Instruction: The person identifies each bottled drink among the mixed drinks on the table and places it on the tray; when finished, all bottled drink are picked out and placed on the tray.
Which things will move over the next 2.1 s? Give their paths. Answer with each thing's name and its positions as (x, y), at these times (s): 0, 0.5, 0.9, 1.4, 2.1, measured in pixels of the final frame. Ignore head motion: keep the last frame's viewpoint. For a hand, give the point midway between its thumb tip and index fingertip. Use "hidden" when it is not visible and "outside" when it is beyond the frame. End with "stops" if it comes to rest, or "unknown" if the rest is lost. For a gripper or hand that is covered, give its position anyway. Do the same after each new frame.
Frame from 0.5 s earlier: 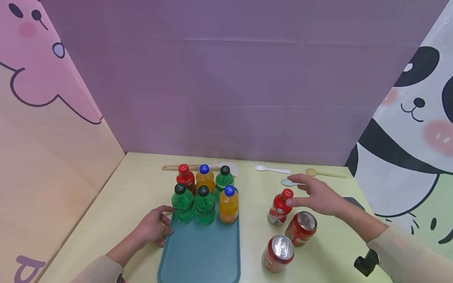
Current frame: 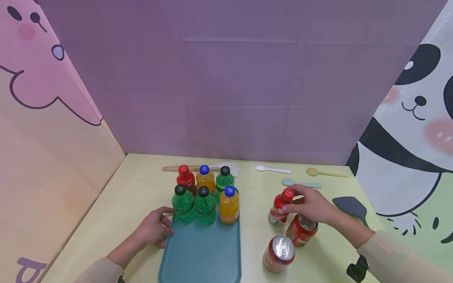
small red cola bottle: (281, 208) (281, 207) (281, 196) (259, 196) (200, 230)
right hand: (275, 197) (275, 196) (276, 188) (253, 186) (190, 220)

